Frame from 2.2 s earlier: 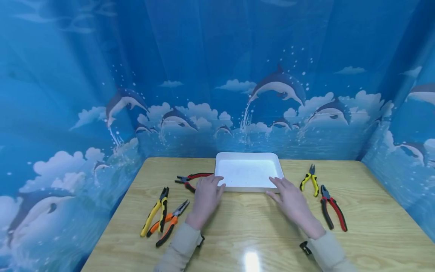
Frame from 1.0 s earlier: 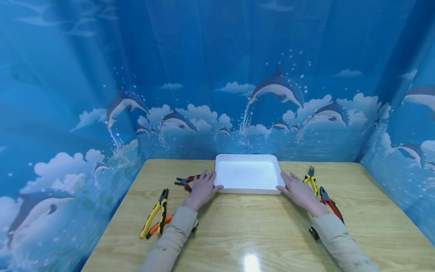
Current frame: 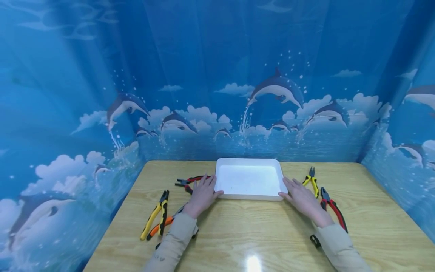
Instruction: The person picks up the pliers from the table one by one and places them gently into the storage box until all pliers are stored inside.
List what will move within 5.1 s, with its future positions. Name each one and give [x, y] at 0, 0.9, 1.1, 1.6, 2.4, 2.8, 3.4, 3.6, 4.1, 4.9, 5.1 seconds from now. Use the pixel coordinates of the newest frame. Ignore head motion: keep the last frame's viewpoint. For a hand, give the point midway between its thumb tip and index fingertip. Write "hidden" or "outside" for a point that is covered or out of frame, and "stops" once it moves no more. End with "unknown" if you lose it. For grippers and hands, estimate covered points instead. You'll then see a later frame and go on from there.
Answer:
white plastic storage tray: [250, 179] [250, 182] [249, 183] [249, 186] [249, 188] [249, 190] [249, 192] [249, 193] [248, 195] stops
left hand: [219, 184] [218, 189] [218, 190] [217, 192] [217, 196] stops

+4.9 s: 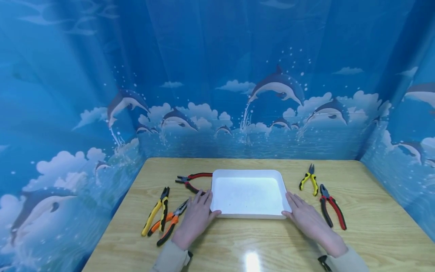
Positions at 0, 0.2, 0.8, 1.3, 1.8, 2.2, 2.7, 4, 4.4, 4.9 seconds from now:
large yellow and black combination pliers: [160, 207] [160, 207] [160, 207] [160, 207] [160, 207] [160, 207] [160, 207] [163, 206] [162, 205] [166, 198]
left hand: [215, 202] [215, 202] [216, 203] [215, 203] [215, 203] [208, 196] [173, 197] [159, 214] [157, 212] [162, 202]

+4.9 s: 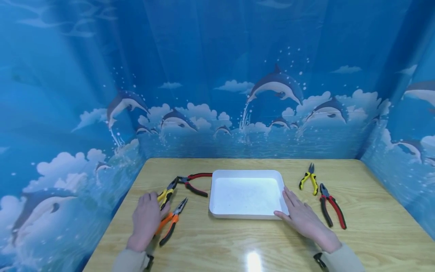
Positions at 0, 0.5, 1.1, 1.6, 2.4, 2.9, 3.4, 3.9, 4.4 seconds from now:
large yellow and black combination pliers: [163, 198] [169, 196] [177, 194] [190, 189] [217, 189] [231, 193] [239, 195] [241, 197] [241, 198]
left hand: [162, 202] [170, 198] [176, 195] [189, 191] [215, 191] [228, 196] [236, 197] [238, 199] [237, 201]

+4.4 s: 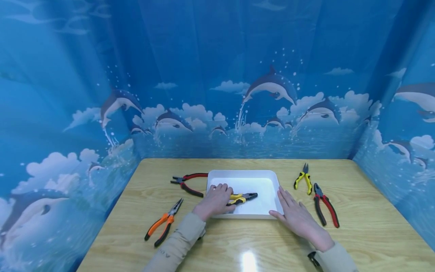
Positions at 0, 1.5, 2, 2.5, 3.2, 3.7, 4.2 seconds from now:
left hand: [232, 202] [234, 206] [233, 199] [231, 193] [219, 193] [204, 192] [188, 196]

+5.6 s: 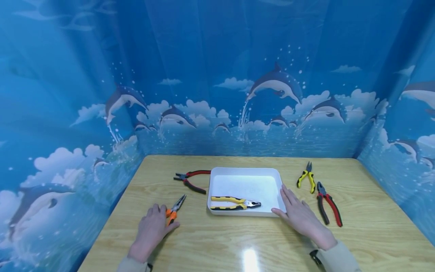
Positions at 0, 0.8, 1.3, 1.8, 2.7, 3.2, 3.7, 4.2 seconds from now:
orange and black needle-nose pliers: [171, 215] [170, 214] [169, 207] [173, 198] [185, 188] [195, 186] [208, 184] [220, 186]
left hand: [171, 220] [167, 218] [166, 210] [170, 201] [183, 192] [192, 188] [205, 186] [219, 188]

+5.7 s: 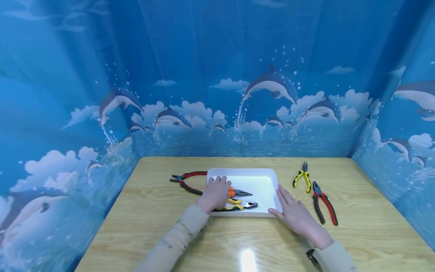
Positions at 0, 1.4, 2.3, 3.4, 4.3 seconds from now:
left hand: [228, 192] [228, 185] [215, 176] [198, 194] [179, 196]

